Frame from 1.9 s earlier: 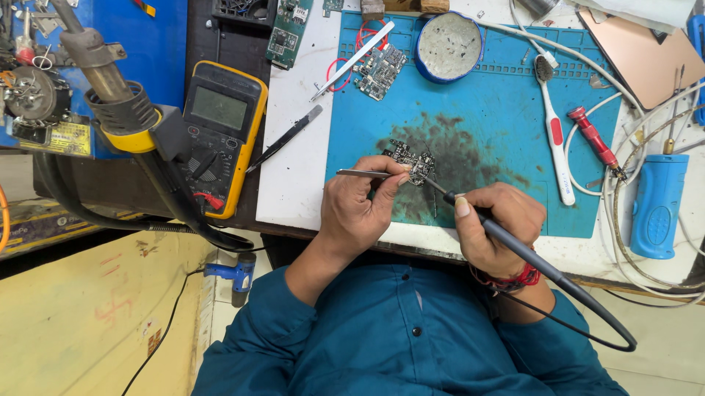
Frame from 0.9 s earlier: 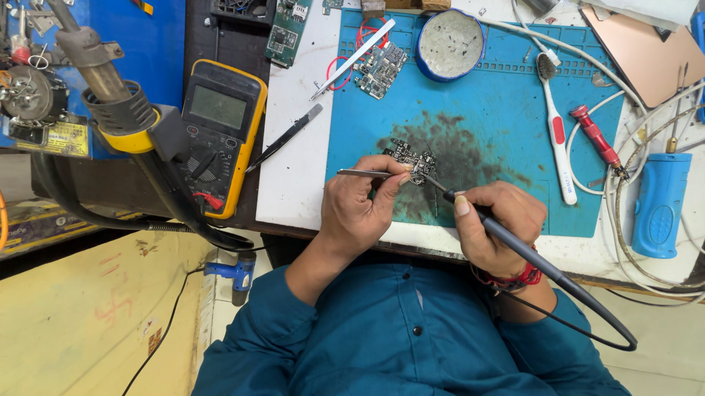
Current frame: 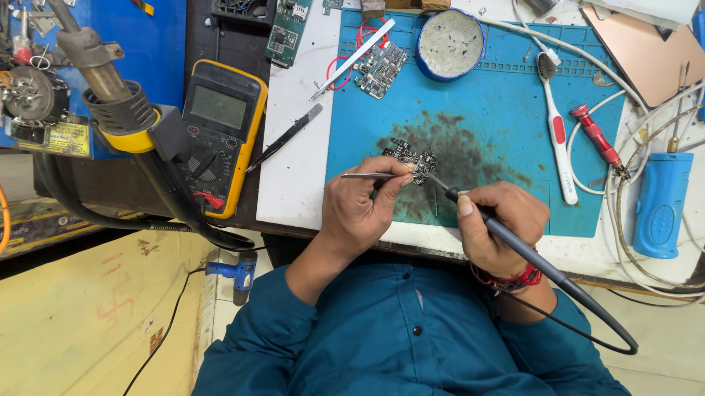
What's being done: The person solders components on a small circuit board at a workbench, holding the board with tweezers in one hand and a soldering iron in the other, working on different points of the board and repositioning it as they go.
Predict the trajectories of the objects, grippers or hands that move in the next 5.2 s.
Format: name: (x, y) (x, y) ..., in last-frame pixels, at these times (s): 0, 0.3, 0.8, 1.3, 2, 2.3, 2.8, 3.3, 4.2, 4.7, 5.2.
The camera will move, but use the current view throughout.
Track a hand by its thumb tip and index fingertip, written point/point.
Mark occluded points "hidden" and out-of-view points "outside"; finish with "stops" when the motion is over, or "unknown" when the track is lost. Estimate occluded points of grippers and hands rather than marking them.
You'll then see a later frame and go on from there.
silver metal tweezers: (376, 176) (376, 176) (376, 176) (375, 179) (373, 176) (373, 176) (372, 174) (372, 175) (371, 174) (372, 174) (360, 172)
dark grey soldering iron: (499, 229) (497, 229) (497, 229) (498, 228) (496, 229) (496, 228) (497, 229) (496, 228) (495, 229) (495, 229) (484, 225)
left hand: (408, 176)/(403, 167) (409, 175)/(402, 166) (410, 177)/(405, 166) (408, 177)/(403, 168) (407, 175)/(402, 166) (406, 175)/(401, 166) (406, 175)/(400, 165) (403, 173)/(400, 164) (404, 172)/(399, 164) (405, 173)/(401, 165) (396, 169)/(388, 161)
right hand: (464, 194)/(471, 199) (459, 196)/(468, 201) (460, 195)/(467, 200) (460, 193)/(468, 200) (460, 194)/(467, 200) (459, 194)/(467, 201) (460, 195)/(468, 201) (461, 194)/(469, 200) (457, 195)/(464, 200) (456, 194)/(464, 199) (450, 189)/(457, 169)

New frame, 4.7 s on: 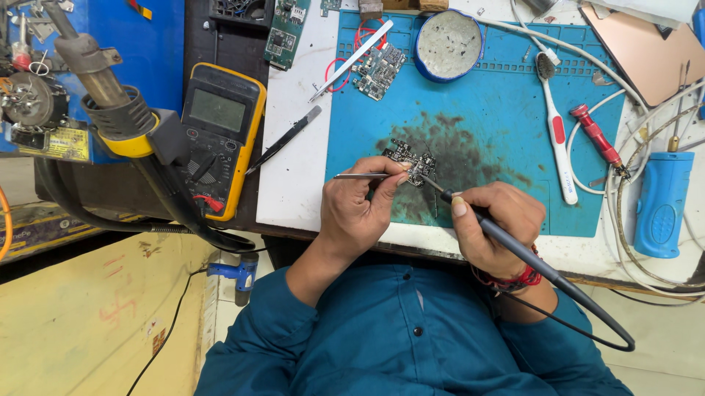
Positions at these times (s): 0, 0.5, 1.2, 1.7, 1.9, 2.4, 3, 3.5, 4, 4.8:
silver metal tweezers: (371, 176) (360, 174) (354, 173) (367, 174) stops
dark grey soldering iron: (495, 230) (484, 226) (463, 218) (499, 231) (495, 232) stops
left hand: (404, 174)/(400, 166) (395, 170)/(387, 163) (391, 171)/(383, 163) (401, 174)/(395, 168) stops
right hand: (456, 195)/(463, 200) (450, 190)/(456, 170) (433, 186)/(452, 161) (459, 199)/(463, 201) (454, 200)/(459, 201) (450, 198)/(457, 199) stops

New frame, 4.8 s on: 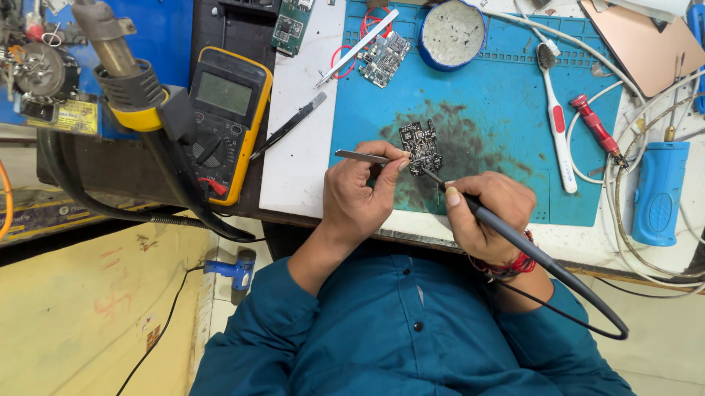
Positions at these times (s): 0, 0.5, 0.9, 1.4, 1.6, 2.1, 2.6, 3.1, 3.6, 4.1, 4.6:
dark grey soldering iron: (491, 219) (492, 220) (493, 221) (493, 221) (493, 220) (494, 221) (475, 215) (494, 204) (495, 211) stops
right hand: (452, 185)/(455, 191) (452, 186)/(457, 191) (452, 187)/(458, 192) (453, 187)/(458, 193) (453, 187)/(458, 193) (454, 186)/(459, 191) (446, 175)/(450, 156) (469, 167)/(487, 153) (455, 181)/(459, 180) stops

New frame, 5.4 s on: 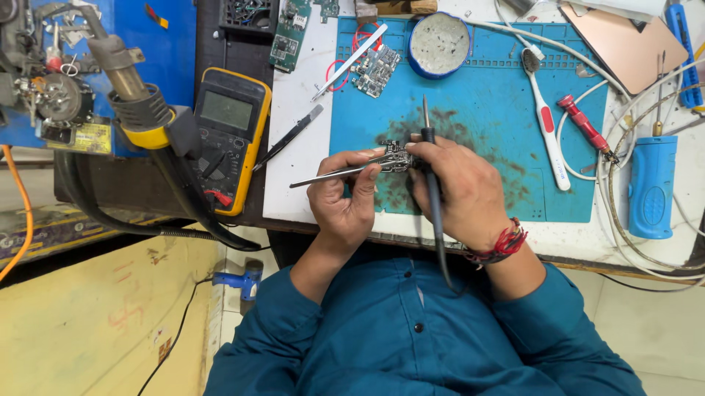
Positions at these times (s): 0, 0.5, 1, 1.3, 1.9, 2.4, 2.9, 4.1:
silver metal tweezers: (338, 174) (367, 157) (377, 161) stops
dark grey soldering iron: (433, 187) (500, 204) (499, 208) stops
left hand: (376, 169)/(365, 159) (398, 156)/(396, 148) (407, 160)/(405, 153) stops
right hand: (414, 173)/(412, 144) (471, 170)/(483, 155) (460, 184)/(463, 182) (459, 184)/(463, 184) (459, 183)/(463, 184) stops

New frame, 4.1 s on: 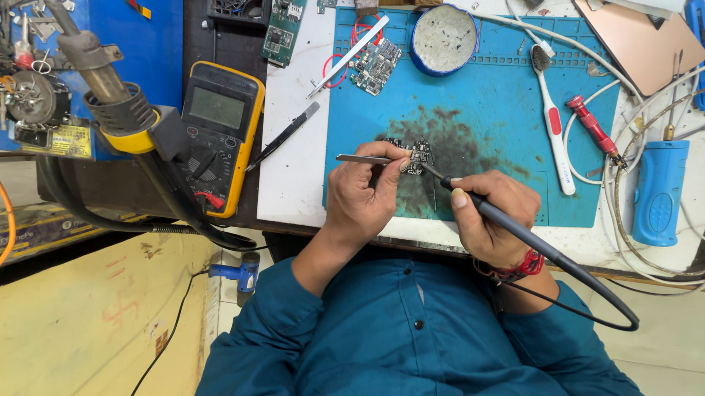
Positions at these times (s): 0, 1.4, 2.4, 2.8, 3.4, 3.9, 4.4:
silver metal tweezers: (372, 160) (369, 158) (368, 158) (367, 158) (337, 174) (355, 182) (363, 180)
dark grey soldering iron: (497, 216) (493, 217) (493, 217) (499, 216) (435, 187) (473, 189) (497, 221)
left hand: (405, 158)/(401, 151) (402, 157)/(398, 151) (400, 157)/(398, 151) (401, 156)/(397, 150) (375, 166)/(364, 154) (389, 177)/(384, 165) (397, 173)/(393, 164)
right hand: (457, 187)/(459, 186) (452, 188)/(455, 184) (454, 186)/(455, 182) (460, 185)/(463, 183) (419, 179)/(418, 144) (451, 178)/(484, 139) (462, 192)/(466, 195)

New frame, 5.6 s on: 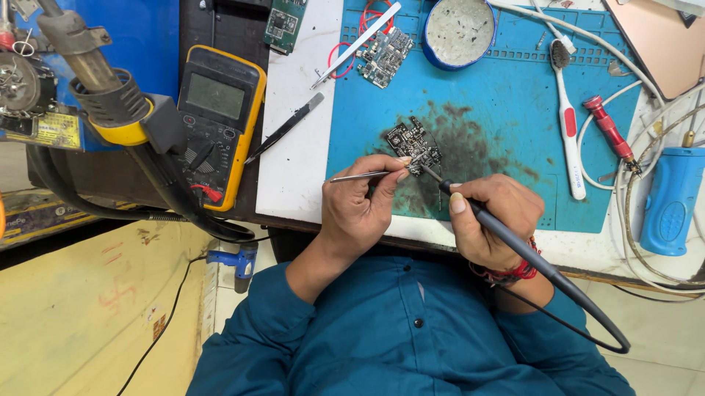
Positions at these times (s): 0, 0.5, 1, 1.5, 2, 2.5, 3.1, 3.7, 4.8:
silver metal tweezers: (367, 175) (367, 175) (367, 175) (369, 175) (358, 175) (380, 185) (368, 172) (375, 182) (385, 167)
dark grey soldering iron: (492, 223) (493, 223) (492, 222) (492, 224) (501, 219) (491, 210) (503, 213) (500, 216) (495, 205)
right hand: (457, 191)/(462, 192) (456, 191)/(462, 193) (458, 190)/(462, 191) (457, 189)/(463, 191) (472, 185)/(484, 174) (460, 176)/(480, 164) (461, 181)/(477, 168) (456, 181)/(462, 187) (460, 175)/(462, 176)

